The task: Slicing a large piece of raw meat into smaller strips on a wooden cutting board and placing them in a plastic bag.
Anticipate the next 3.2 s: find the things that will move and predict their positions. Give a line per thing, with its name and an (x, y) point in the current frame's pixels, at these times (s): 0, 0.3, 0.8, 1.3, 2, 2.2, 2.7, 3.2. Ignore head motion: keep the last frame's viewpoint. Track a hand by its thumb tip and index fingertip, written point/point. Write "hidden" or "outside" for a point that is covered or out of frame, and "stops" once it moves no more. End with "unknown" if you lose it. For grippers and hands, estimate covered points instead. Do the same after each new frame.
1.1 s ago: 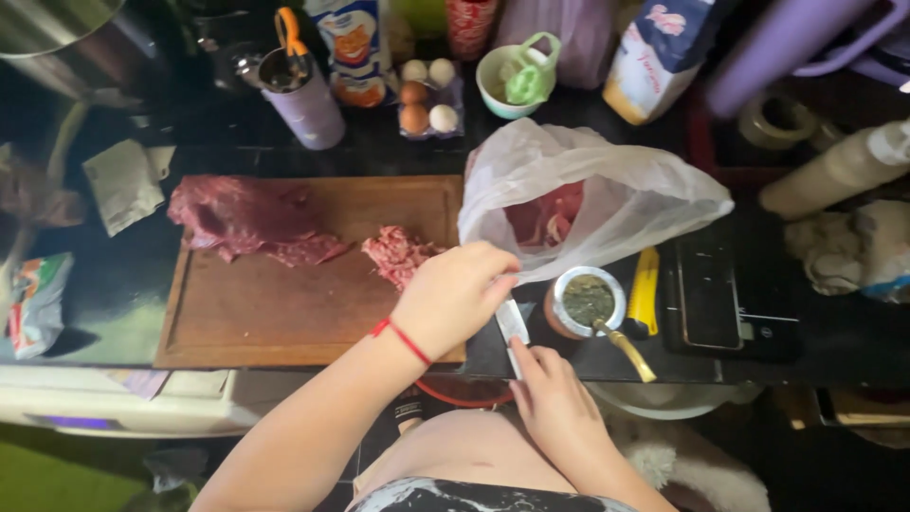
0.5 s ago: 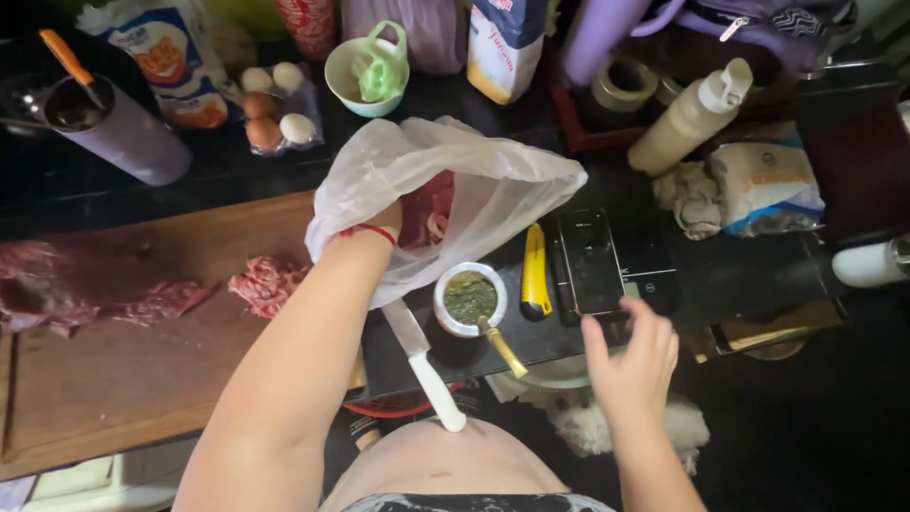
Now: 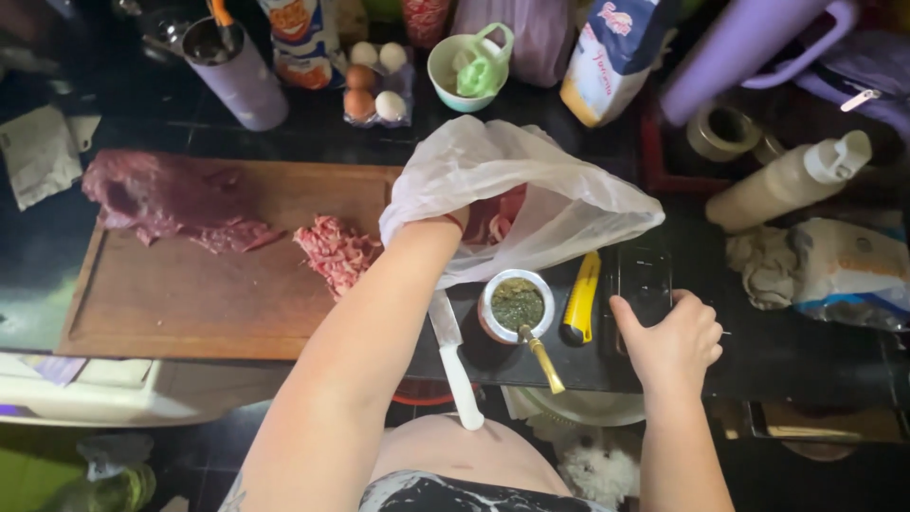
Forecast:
thin slice of raw meat: hidden hidden hidden (484, 219) (278, 318) (260, 322) (262, 318) (259, 311)
left hand: (506, 176)/(485, 182) (501, 175)/(475, 184) (498, 168)/(466, 187) (467, 190)/(476, 193) (237, 300)/(247, 300) (221, 307)/(230, 308) (230, 304)/(240, 303) (220, 284)/(226, 279)
right hand: (615, 300)/(674, 300) (616, 298)/(677, 298) (695, 333)/(715, 317) (662, 335)/(653, 325) (652, 329)/(638, 297) (655, 337)/(636, 318) (692, 359)/(690, 327) (747, 431)/(755, 424)

